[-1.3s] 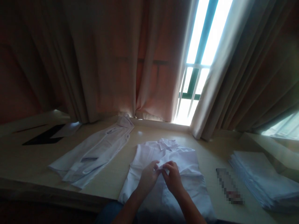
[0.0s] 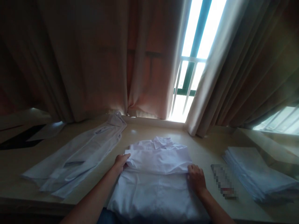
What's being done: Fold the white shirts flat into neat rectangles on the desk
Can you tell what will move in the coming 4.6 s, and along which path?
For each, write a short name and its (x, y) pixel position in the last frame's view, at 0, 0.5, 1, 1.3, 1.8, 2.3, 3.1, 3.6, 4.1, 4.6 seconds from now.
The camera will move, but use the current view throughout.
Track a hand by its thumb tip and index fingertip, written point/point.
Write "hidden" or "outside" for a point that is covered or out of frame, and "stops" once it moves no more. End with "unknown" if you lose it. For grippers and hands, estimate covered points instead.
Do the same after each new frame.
white collared shirt: (157, 177) (161, 176) (160, 172) (157, 167) (159, 164) (158, 162) (163, 172) (161, 175) (162, 169) (162, 164)
right hand: (193, 174)/(190, 168) (200, 177)/(198, 174) (201, 177)/(199, 175) (202, 176)/(200, 175) (203, 175)/(199, 173) (201, 172)/(200, 175) (192, 162)/(193, 158) (184, 163)/(189, 156) (182, 155)/(187, 149) (181, 150)/(186, 145)

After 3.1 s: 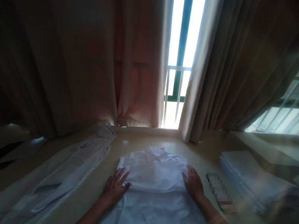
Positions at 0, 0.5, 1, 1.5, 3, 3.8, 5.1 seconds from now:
white collared shirt: (153, 190) (151, 194) (153, 185) (153, 180) (153, 189) (154, 193) (157, 181)
left hand: (129, 185)/(129, 173) (125, 181)/(120, 171) (129, 171)/(123, 163) (132, 164)/(126, 157) (149, 199)/(149, 185) (150, 212)/(151, 194) (140, 160)/(137, 152)
right hand: (185, 175)/(186, 169) (177, 176)/(183, 167) (175, 166)/(180, 159) (174, 161)/(179, 154) (150, 192)/(151, 179) (151, 202)/(152, 188) (178, 158)/(183, 152)

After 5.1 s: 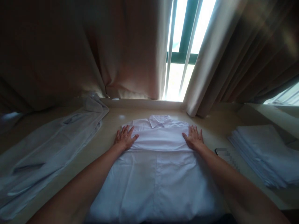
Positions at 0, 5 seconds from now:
white collared shirt: (158, 157) (155, 189)
left hand: (137, 135)/(133, 127) (97, 191)/(94, 196)
right hand: (183, 133)/(189, 126) (225, 192)/(229, 196)

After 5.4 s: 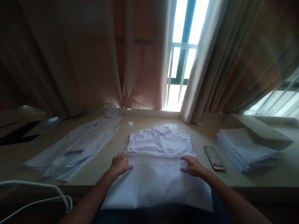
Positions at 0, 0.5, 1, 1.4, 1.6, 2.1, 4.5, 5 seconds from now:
white collared shirt: (159, 163) (162, 163) (161, 163) (161, 163) (161, 163) (160, 161) (161, 147) (160, 147)
left hand: (132, 166)/(131, 158) (161, 175)/(158, 170) (156, 165)/(150, 170) (155, 184)/(156, 177) (157, 176)/(160, 169) (159, 159)/(159, 158) unknown
right hand: (183, 169)/(182, 159) (174, 175)/(174, 169) (175, 174)/(170, 175) (172, 182)/(170, 187) (172, 179)/(169, 183) (169, 166)/(165, 158) (185, 127)/(187, 127) unknown

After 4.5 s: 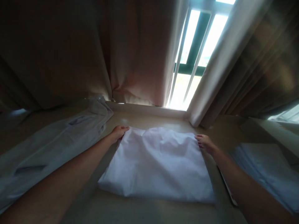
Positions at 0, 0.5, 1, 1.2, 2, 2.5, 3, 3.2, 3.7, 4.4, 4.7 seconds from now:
white collared shirt: (160, 161) (158, 162) (158, 158) (158, 158) (157, 169) (160, 182) (159, 183) (160, 186) (160, 181) (162, 188) (166, 195)

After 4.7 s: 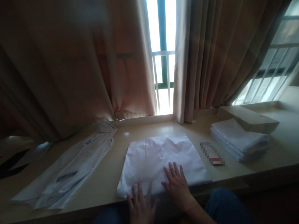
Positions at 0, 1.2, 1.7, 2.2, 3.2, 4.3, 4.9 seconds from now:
left hand: (155, 198)/(151, 183) (124, 173)/(120, 176) (132, 152)/(129, 154) unknown
right hand: (163, 182)/(165, 167) (162, 177)/(166, 165) (162, 176)/(166, 164) unknown

